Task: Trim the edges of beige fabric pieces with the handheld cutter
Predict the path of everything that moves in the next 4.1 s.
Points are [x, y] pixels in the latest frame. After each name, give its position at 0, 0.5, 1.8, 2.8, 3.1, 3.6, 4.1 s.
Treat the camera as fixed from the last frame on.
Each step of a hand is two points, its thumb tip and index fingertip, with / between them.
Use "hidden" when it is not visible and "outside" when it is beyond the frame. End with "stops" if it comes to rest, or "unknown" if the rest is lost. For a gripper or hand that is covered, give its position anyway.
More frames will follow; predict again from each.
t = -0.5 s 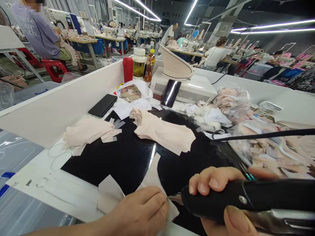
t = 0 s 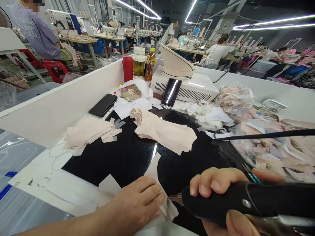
black handheld electric cutter: [263, 206] [254, 201] [265, 197] [237, 184] [232, 178] [233, 172] [236, 182]
beige fabric piece: [152, 187] [153, 189] [155, 210] [151, 210] [152, 208] [150, 207] [149, 206]
left hand: [164, 209]/[166, 196] [164, 208]/[165, 197] [162, 200]/[162, 192] [156, 203]/[161, 191] [156, 201]/[159, 190] [156, 191]/[157, 183] [149, 185]/[152, 183]
right hand: [227, 200]/[262, 174] [232, 199]/[261, 170] [210, 185]/[239, 163] [203, 177]/[233, 154] [197, 169]/[227, 150] [192, 165]/[219, 147] [196, 171]/[225, 152]

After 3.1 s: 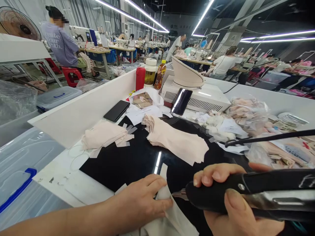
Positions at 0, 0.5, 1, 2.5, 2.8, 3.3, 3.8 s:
black handheld electric cutter: [262, 194] [262, 188] [266, 198] [244, 167] [260, 167] [305, 161] [305, 161]
beige fabric piece: [163, 220] [162, 218] [161, 217] [161, 213] [161, 213] [153, 204] [194, 215]
left hand: [168, 213]/[171, 201] [168, 201]/[168, 193] [161, 194]/[163, 193] [160, 196]/[165, 193] [159, 193]/[167, 186] [155, 173]/[158, 180] [204, 212]/[213, 227]
right hand: [221, 181]/[251, 164] [215, 177]/[243, 161] [219, 183]/[250, 166] [199, 159]/[225, 148] [208, 158]/[240, 148] [313, 199]/outside [183, 193]/[167, 202]

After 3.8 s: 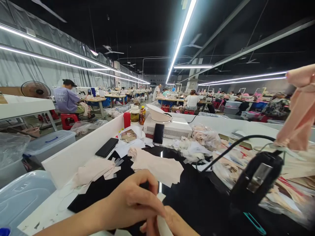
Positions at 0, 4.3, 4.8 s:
beige fabric piece: [163, 223] [142, 209] [144, 211]
left hand: [161, 209]/[166, 218] [147, 193]/[148, 215] [153, 197]/[145, 204]
right hand: [156, 207]/[150, 230] [141, 219]/[144, 207] unknown

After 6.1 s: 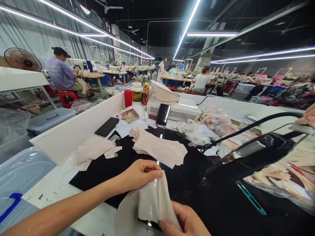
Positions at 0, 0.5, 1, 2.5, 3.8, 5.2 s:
black handheld electric cutter: [251, 158] [251, 158] hidden [195, 135] [190, 135] hidden
beige fabric piece: [149, 205] [164, 196] [174, 219] [171, 219] [171, 222] [136, 188]
left hand: [163, 172]/[160, 179] [169, 206]/[168, 196] [179, 213]/[177, 198] [178, 216]/[175, 197] [178, 218]/[175, 195] [175, 210]/[175, 219]

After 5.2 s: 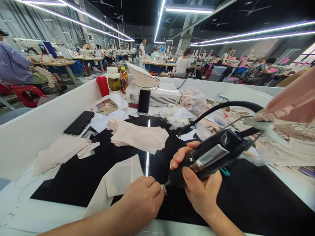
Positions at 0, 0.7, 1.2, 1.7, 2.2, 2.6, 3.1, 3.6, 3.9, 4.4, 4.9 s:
black handheld electric cutter: [209, 158] [210, 156] [211, 157] [213, 156] [214, 158] [212, 158] [223, 166] [225, 167] [218, 168] [229, 170] [230, 170]
beige fabric piece: [120, 182] [119, 178] [118, 179] [118, 179] [118, 180] [118, 180] [119, 180] [119, 180] [119, 180] [126, 174] [127, 173]
left hand: [158, 192]/[159, 199] [159, 184]/[156, 195] [160, 187]/[155, 196] [159, 190]/[157, 197] [160, 191]/[158, 198] [160, 191]/[159, 198] [159, 192]/[160, 198] [160, 193]/[160, 197] [160, 192]/[160, 198] [149, 193]/[154, 195] [150, 195]/[150, 192]
right hand: [183, 166]/[190, 149] [183, 164]/[188, 148] [184, 165]/[189, 149] [186, 163]/[191, 148] [186, 164]/[191, 149] [184, 164]/[190, 149] [192, 173]/[195, 154] [192, 175]/[196, 155] [187, 172]/[194, 155] [196, 178]/[199, 157] [197, 180]/[200, 158]

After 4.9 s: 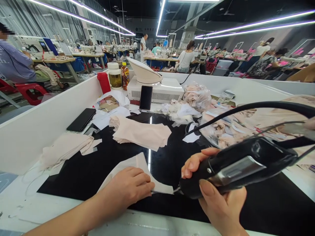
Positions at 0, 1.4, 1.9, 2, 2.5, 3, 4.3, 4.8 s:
black handheld electric cutter: [236, 168] [240, 171] [243, 167] [234, 161] [218, 157] [230, 161] [241, 171] [238, 169]
left hand: [152, 190]/[153, 188] [156, 191]/[157, 192] [157, 192]/[161, 191] [157, 192]/[161, 191] [160, 194]/[163, 191] [159, 194]/[163, 192] stops
right hand: [201, 178]/[204, 155] [202, 180]/[205, 157] [206, 175]/[208, 153] [199, 170]/[203, 149] [185, 165]/[191, 147] [197, 169]/[202, 150] [203, 179]/[206, 157] [199, 174]/[204, 155]

